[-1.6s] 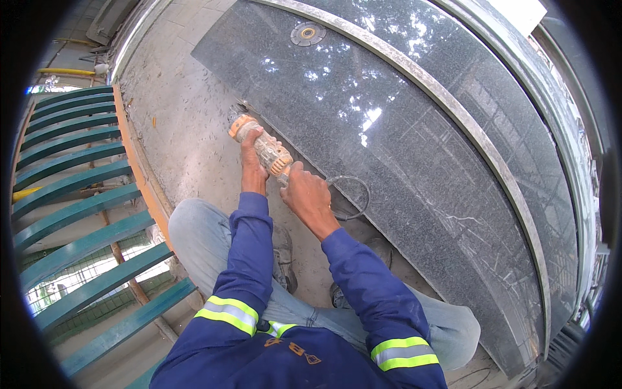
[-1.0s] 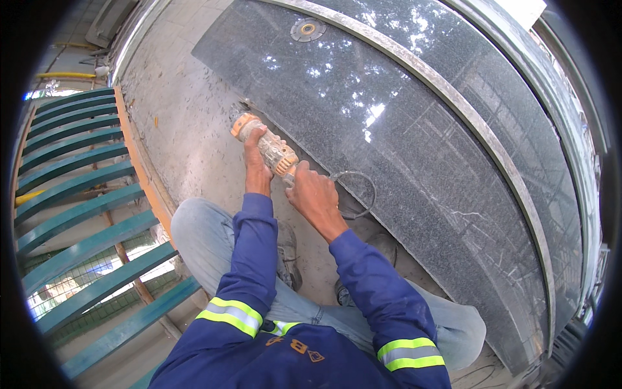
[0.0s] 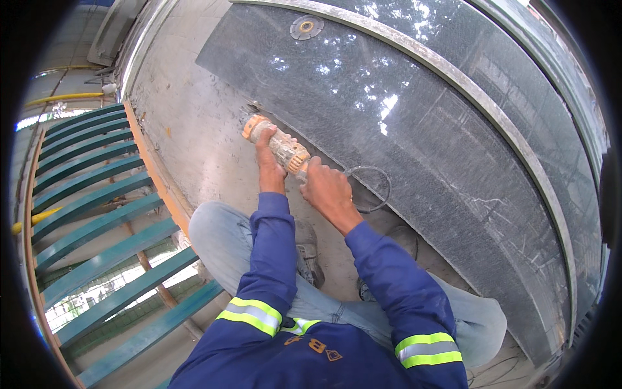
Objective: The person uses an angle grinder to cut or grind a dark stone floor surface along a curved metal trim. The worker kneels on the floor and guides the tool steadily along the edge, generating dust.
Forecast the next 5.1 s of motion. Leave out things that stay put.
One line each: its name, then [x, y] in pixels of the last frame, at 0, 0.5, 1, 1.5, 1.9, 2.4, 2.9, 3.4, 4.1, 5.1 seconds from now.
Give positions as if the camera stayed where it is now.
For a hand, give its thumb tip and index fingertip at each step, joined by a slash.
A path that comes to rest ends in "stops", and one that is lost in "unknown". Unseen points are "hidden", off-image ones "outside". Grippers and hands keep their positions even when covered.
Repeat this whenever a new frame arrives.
orange corded angle grinder: [282, 145] [283, 146] [258, 141] [264, 116] [281, 152] [281, 151] [279, 146] [280, 146] [281, 152] [281, 151]
left hand: [273, 127]/[276, 129] [274, 128]/[276, 129] [246, 119]/[250, 118] [259, 97]/[261, 95] [275, 134]/[279, 133] [275, 134]/[279, 135] [273, 128]/[276, 129] [274, 128]/[279, 131] [274, 133]/[279, 135] [274, 133]/[278, 134]
right hand: [306, 185]/[317, 173] [308, 187]/[318, 174] [291, 179]/[300, 164] [288, 168]/[304, 151] [303, 196]/[319, 182] [306, 195]/[318, 181] [302, 187]/[315, 172] [303, 188]/[318, 173] [306, 196]/[321, 181] [306, 194]/[319, 181]

